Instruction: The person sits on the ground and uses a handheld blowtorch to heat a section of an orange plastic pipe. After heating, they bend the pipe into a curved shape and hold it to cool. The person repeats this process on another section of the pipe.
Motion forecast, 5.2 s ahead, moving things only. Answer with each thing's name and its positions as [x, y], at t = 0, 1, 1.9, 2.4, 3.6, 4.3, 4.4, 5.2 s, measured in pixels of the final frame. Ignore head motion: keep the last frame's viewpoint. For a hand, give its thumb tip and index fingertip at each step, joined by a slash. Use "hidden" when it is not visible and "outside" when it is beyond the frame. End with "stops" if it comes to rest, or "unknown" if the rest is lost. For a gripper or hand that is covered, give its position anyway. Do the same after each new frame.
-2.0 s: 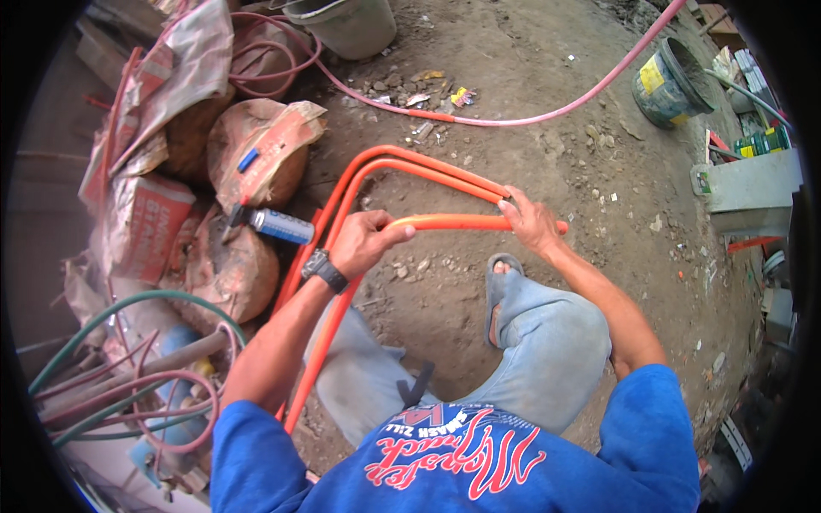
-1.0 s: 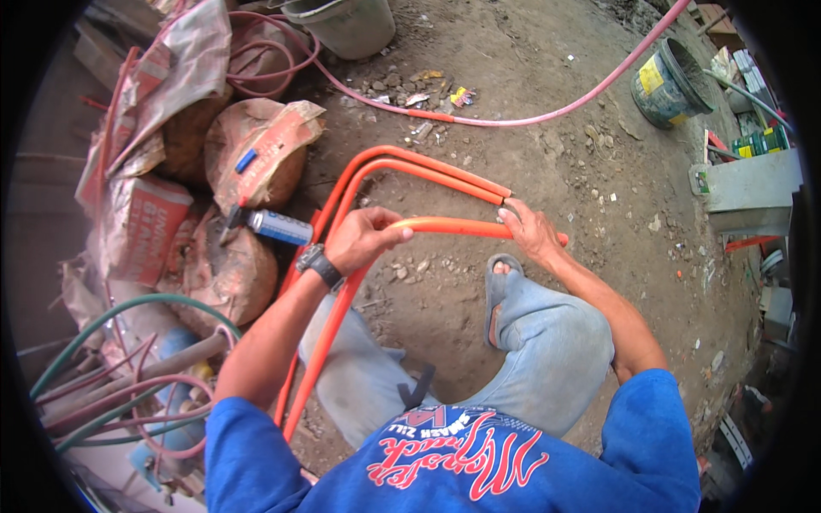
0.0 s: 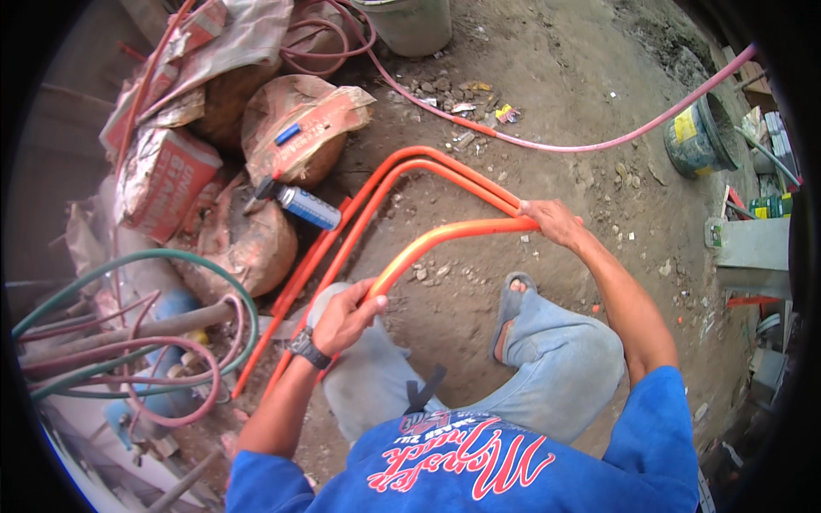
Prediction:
bent orange plastic pipe: [414, 250] [414, 254] [447, 245] [412, 246] [408, 231] stops
left hand: [385, 299]/[384, 287] [387, 308]/[381, 288] [453, 254]/[440, 252] [392, 295]/[385, 287] [390, 250]/[388, 251] [411, 247]/[404, 244] stops
right hand: [520, 206]/[521, 214] [463, 244]/[457, 243] [475, 253]/[467, 249] [466, 254]/[446, 213] [505, 234]/[514, 223] [500, 232]/[507, 220] [490, 234]/[499, 222] [437, 236]/[452, 233]

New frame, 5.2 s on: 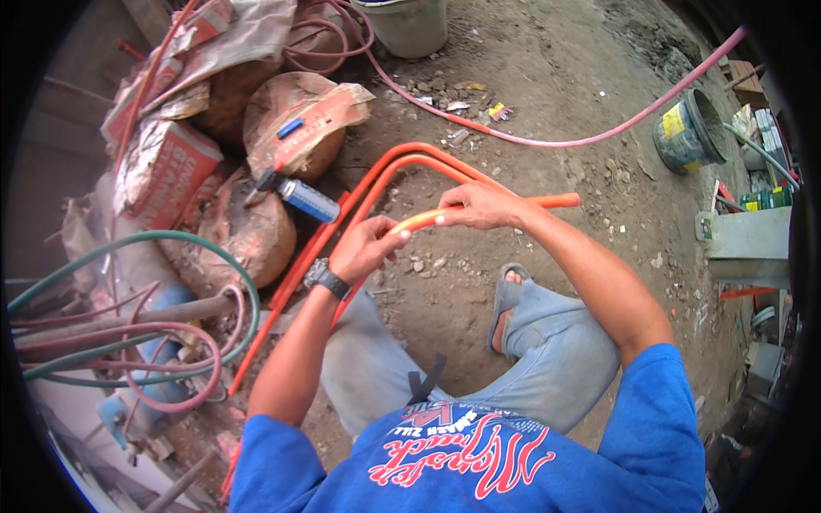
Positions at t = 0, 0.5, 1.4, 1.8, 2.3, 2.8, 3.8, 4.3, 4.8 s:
bent orange plastic pipe: [410, 223] [421, 224] [399, 255] [398, 249] [423, 284] [408, 286] [381, 267] stops
small blue lighter: [290, 127] [290, 127] [290, 127] [290, 127] [290, 127] [290, 127] [370, 109] [442, 100] [509, 167]
left hand: [410, 234]/[403, 237] [425, 231]/[414, 236] [402, 285]/[387, 279] [397, 284]/[384, 277] [414, 325]/[402, 305] [392, 331]/[378, 309] [317, 269]/[310, 260] [290, 180]/[260, 170] [283, 184]/[262, 177]
right hand: [437, 223]/[450, 221] [448, 226]/[458, 229] [424, 236]/[427, 223] [428, 225]/[407, 185] [353, 123]/[359, 121] [327, 102]/[330, 98] [304, 135]/[302, 130] [440, 113]/[432, 103] [510, 175]/[502, 162]

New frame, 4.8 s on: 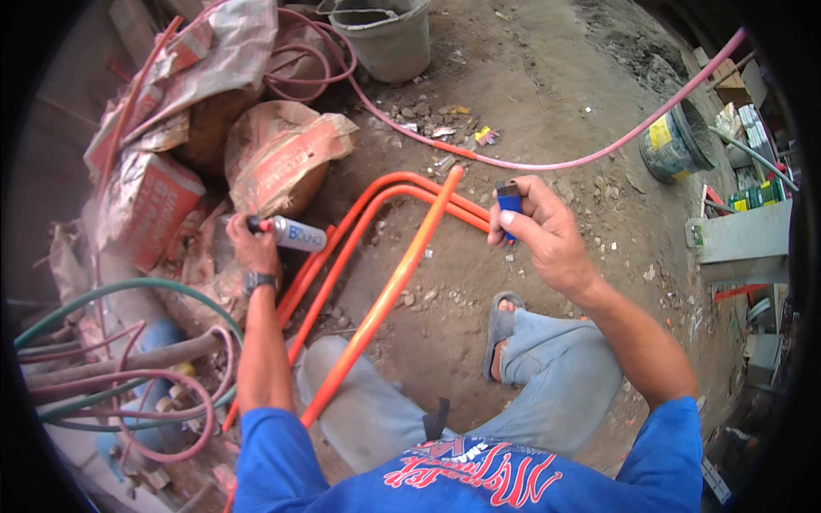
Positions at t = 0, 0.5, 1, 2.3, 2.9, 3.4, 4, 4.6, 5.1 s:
blowtorch with gas canister: [287, 232] [229, 226] [354, 274] [339, 298] [261, 348] [257, 392] [262, 328] [397, 338] [486, 356]
small blue lighter: [509, 208] [478, 204] [504, 191] [449, 196] [329, 165] [275, 161] [268, 161] stops
left hand: [269, 219]/[247, 211] [153, 196]/[171, 163] [269, 201]/[320, 190] [262, 226]/[306, 221] [177, 316]/[211, 290] [183, 374]/[204, 346] [173, 309]/[209, 279] [342, 369]/[354, 338] [487, 393]/[460, 343]
right hand: [509, 214]/[501, 200] [477, 171]/[458, 183] [500, 153]/[490, 195] [418, 203]/[440, 199] [328, 170]/[327, 163] [280, 163]/[276, 157] [304, 190]/[310, 183] [400, 385]/[409, 316] [462, 378]/[490, 319]

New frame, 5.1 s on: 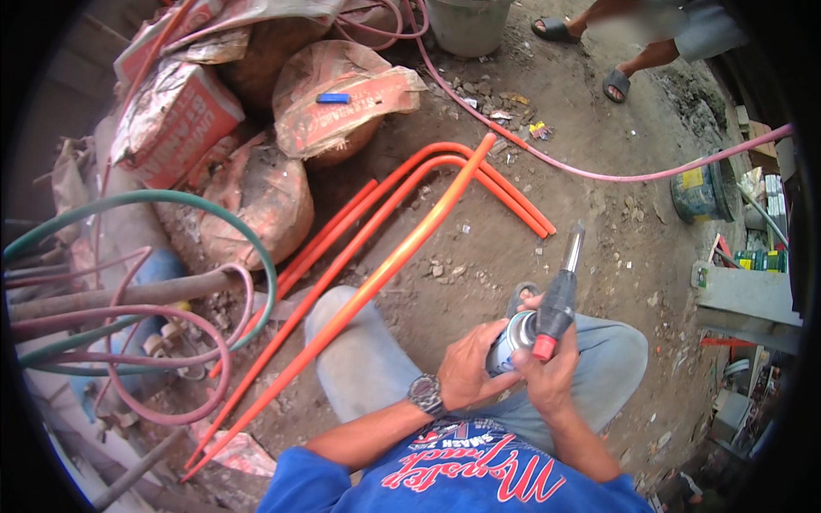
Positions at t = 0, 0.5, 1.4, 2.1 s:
bent orange plastic pipe: [390, 267] [390, 267] [380, 224] [400, 232]
blowtorch with gas canister: [523, 337] [548, 352] [523, 375] [468, 344]
left hand: [518, 374]/[507, 320] [438, 329]/[418, 294] [348, 278]/[348, 267] [374, 279]/[363, 257]
right hand: [510, 355]/[543, 302] [551, 331]/[569, 296] [488, 407]/[512, 331] [477, 350]/[462, 299]

